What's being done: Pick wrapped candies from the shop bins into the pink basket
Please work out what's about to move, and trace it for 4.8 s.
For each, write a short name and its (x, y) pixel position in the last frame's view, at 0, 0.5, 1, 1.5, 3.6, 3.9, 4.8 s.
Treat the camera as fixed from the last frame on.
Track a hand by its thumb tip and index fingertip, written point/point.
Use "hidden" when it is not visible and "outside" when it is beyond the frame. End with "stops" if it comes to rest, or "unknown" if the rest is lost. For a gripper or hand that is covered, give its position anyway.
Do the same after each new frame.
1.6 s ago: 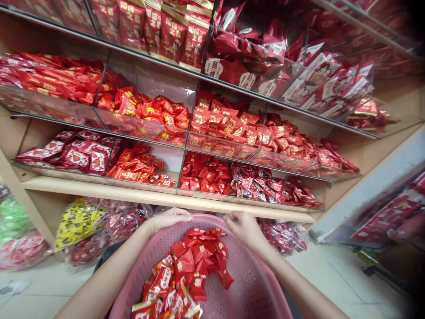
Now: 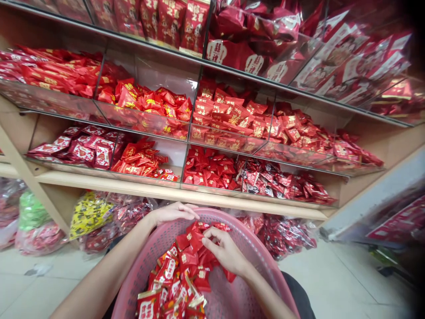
small red candy packet with gold emblem: (195, 239) (194, 239) (202, 227) (205, 243) (184, 245) (185, 247) hidden
left hand: (193, 219)/(199, 219) (194, 220)/(192, 221) (194, 210)/(198, 212) (195, 211)/(198, 214) (193, 205)/(198, 213) stops
right hand: (204, 238)/(205, 245) (204, 237)/(206, 245) (211, 232)/(211, 240) (225, 256)/(213, 248) (195, 281)/(184, 283) (202, 269)/(191, 265) (176, 255)/(173, 247)

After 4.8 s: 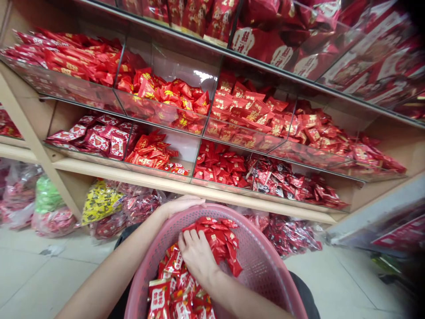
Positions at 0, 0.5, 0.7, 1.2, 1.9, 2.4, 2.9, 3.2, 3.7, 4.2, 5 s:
pink plastic basket: (214, 271) (214, 270) (214, 270) (213, 266) (210, 262) (217, 265) (218, 266) (219, 267) stops
small red candy packet with gold emblem: hidden hidden hidden hidden (238, 177) (209, 203) (212, 205) (213, 205) (212, 204) (250, 202) (231, 228)
left hand: (204, 201)/(208, 208) (205, 201)/(208, 208) (205, 201)/(207, 208) (206, 202)/(209, 207) (204, 202)/(207, 207) (204, 214)/(209, 213) (205, 214)/(205, 215) (206, 214)/(208, 215) (206, 215)/(208, 215) (208, 210)/(210, 211) (207, 204)/(210, 205)
right hand: (185, 246)/(182, 239) (190, 238)/(190, 234) (192, 237)/(189, 234) (211, 202)/(213, 199) (241, 169)/(236, 172) (222, 205)/(217, 207) (224, 207)/(219, 212) (225, 206)/(221, 211) (214, 209)/(211, 204) (252, 204)/(248, 204) (236, 227)/(235, 221)

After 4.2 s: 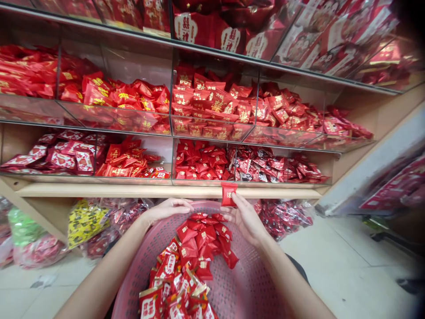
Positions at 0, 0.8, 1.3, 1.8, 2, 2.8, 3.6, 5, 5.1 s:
pink plastic basket: (205, 268) (205, 269) (205, 269) (205, 269) (204, 269) (202, 264) (200, 260) (203, 273) (202, 274)
small red candy packet with gold emblem: (229, 195) (215, 224) (211, 231) (210, 230) (210, 227) stops
small red candy packet with gold emblem: hidden hidden hidden hidden hidden hidden hidden (227, 245) (228, 266)
right hand: (231, 197)/(229, 197) (219, 223)/(220, 216) (214, 226)/(220, 222) (212, 238)/(218, 222) (211, 235)/(217, 223) (216, 204)/(220, 197) (192, 180)/(189, 171) (231, 234)/(231, 237) (230, 256)/(235, 261)

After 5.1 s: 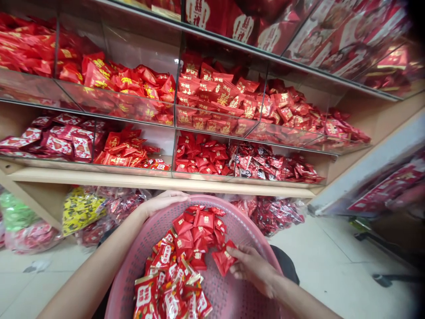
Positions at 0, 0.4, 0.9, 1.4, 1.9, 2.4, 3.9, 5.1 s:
small red candy packet with gold emblem: (224, 257) (222, 264) (217, 261) (215, 259) (213, 254) stops
left hand: (188, 200)/(193, 200) (187, 200)/(191, 200) (187, 199)/(192, 200) (187, 200)/(191, 200) (186, 200)/(192, 200) (186, 200)/(191, 201) (186, 200)/(190, 201) (186, 205)/(186, 209)
right hand: (226, 247)/(231, 252) (227, 259)/(229, 257) (225, 263)/(227, 258) (232, 283)/(228, 274) (228, 295)/(217, 273) (230, 290)/(216, 266) (227, 158)/(226, 160) (196, 201)/(196, 200)

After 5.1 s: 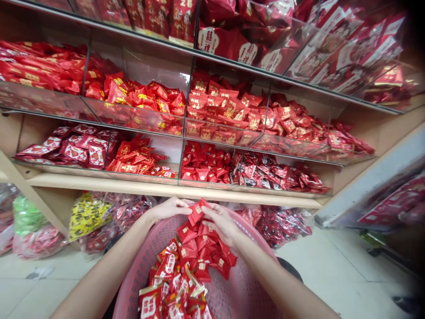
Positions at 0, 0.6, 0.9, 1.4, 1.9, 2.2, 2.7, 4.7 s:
small red candy packet with gold emblem: (198, 212) (236, 241) (246, 286) (228, 270) (225, 262) stops
left hand: (192, 213)/(193, 217) (191, 202)/(196, 208) (192, 202)/(198, 207) (191, 203)/(197, 207) stops
right hand: (203, 209)/(203, 208) (239, 238)/(236, 233) (242, 279)/(240, 275) (227, 270)/(230, 264) (232, 261)/(241, 256) (232, 264)/(239, 257) (237, 290)/(230, 280) (227, 170)/(225, 174)

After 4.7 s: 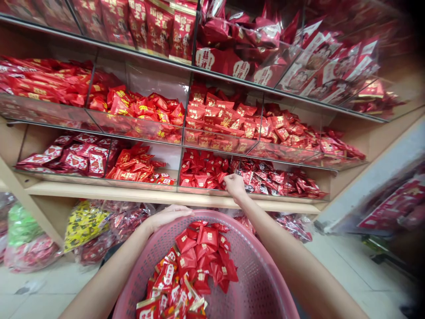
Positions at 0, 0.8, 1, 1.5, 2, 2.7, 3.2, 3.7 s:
pink plastic basket: (204, 275) (205, 279) (205, 279) (205, 279) (205, 282) stops
small red candy packet with gold emblem: (222, 180) (202, 225) (199, 226) (197, 225) (229, 246) (232, 280) (234, 271) (233, 266)
left hand: (192, 213)/(196, 215) (190, 214)/(197, 214) (191, 220)/(191, 222) (190, 220)/(190, 222) (190, 212)/(195, 215) stops
right hand: (225, 176)/(223, 180) (214, 227)/(216, 231) (209, 226)/(211, 230) (208, 228)/(208, 234) (240, 247)/(245, 255) (240, 277)/(244, 282) (241, 270)/(245, 275) (244, 270)/(240, 264)

